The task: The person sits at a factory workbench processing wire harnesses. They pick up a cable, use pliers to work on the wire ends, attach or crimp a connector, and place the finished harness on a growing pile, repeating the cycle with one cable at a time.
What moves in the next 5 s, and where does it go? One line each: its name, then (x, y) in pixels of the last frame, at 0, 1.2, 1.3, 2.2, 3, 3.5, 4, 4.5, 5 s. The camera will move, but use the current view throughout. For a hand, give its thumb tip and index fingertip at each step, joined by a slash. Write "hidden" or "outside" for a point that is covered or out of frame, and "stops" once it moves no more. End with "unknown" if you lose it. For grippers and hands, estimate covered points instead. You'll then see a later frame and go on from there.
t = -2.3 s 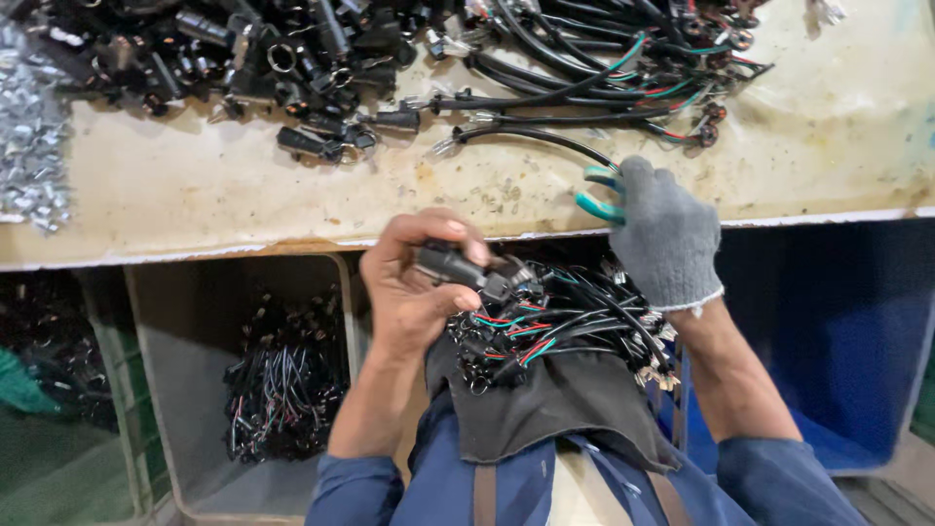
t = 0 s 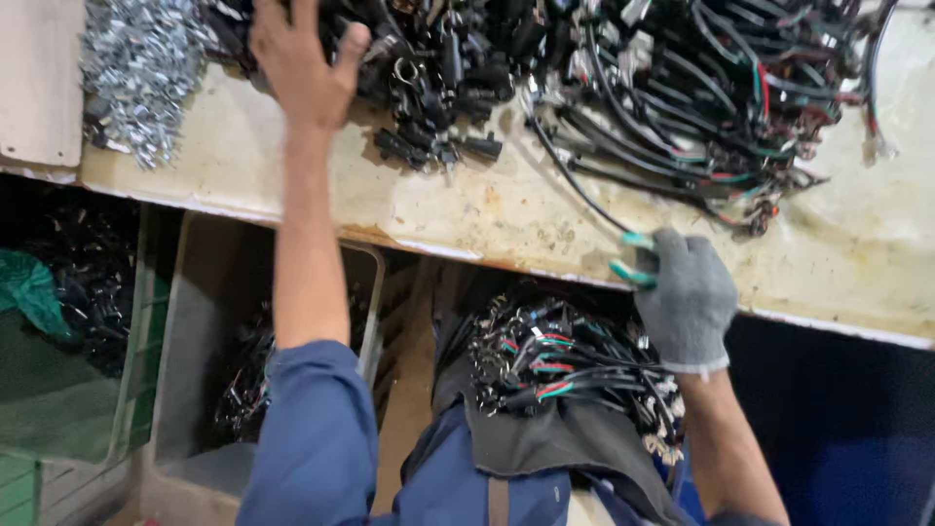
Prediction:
teal-handled pliers: (636, 259) (711, 376) (674, 362) (749, 284) (713, 285) (660, 285) (599, 393) (666, 335) (787, 315)
black sleeved wire harness: (571, 180) (593, 232) (589, 233) (668, 236) hidden hidden hidden hidden hidden
black sleeved wire harness: hidden (662, 199) (662, 199) (662, 199) (610, 220) (600, 227) (566, 245) (563, 233) (581, 258)
black key switch barrel: hidden (525, 196) (525, 196) (525, 196) (525, 196) (518, 197) (582, 320) (587, 320) (591, 338)
left hand: (369, 4)/outside (601, 347)/(608, 313) (597, 350)/(603, 315) (571, 379)/(622, 352) unknown
right hand: (645, 250)/(653, 239) (633, 330)/(643, 320) (627, 329)/(641, 317) (688, 276)/(705, 259) (695, 270)/(702, 255) (682, 295)/(696, 278) (620, 354)/(614, 336) (629, 325)/(635, 322) (686, 293)/(699, 296)

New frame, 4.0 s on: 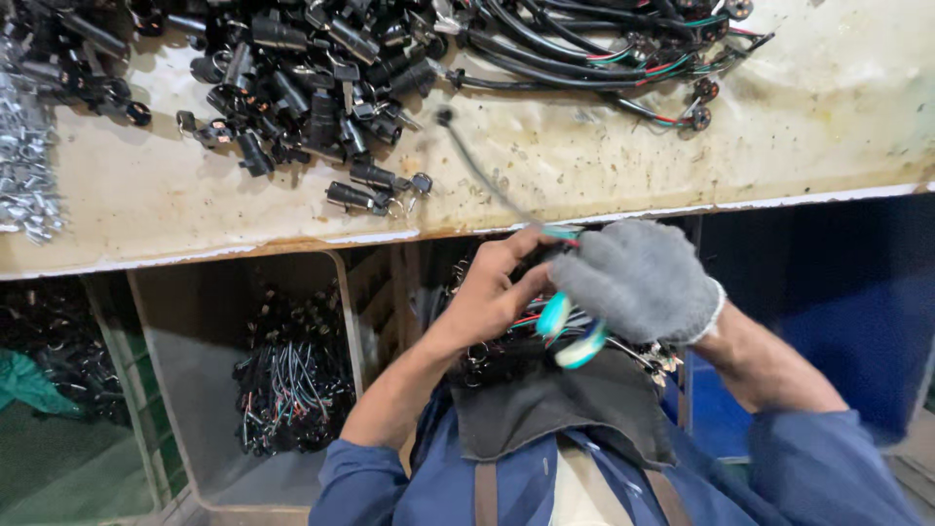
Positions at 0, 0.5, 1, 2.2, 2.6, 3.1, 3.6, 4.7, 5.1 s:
teal-handled pliers: (570, 330) (625, 252) (737, 200) (632, 225) (572, 209) (597, 278) (677, 173) (598, 201) (586, 241)
black sleeved wire harness: hidden hidden hidden (554, 122) (499, 137) (483, 180) (505, 187) hidden hidden
black key switch barrel: (538, 259) (542, 258) (549, 276) hidden hidden hidden hidden hidden hidden
black key switch barrel: hidden hidden hidden (353, 107) (531, 235) (526, 263) hidden hidden hidden
black key switch barrel: (374, 175) (374, 175) (374, 175) (374, 175) (374, 175) (374, 175) (374, 175) (431, 185) (470, 236)
left hand: (551, 271)/(563, 245) (557, 265)/(555, 237) (563, 297)/(567, 239) (347, 129)/(349, 73) (532, 246)/(546, 210) (544, 269)/(548, 243) (555, 300)/(556, 240) (445, 209)/(413, 176) (473, 246)/(491, 209)
right hand: (584, 284)/(571, 268) (585, 252)/(590, 247) (627, 205)/(641, 204) (632, 208)/(637, 183) (589, 205)/(591, 175) (576, 256)/(578, 243) (588, 195)/(596, 180) (633, 197)/(588, 163) (595, 232)/(592, 209)

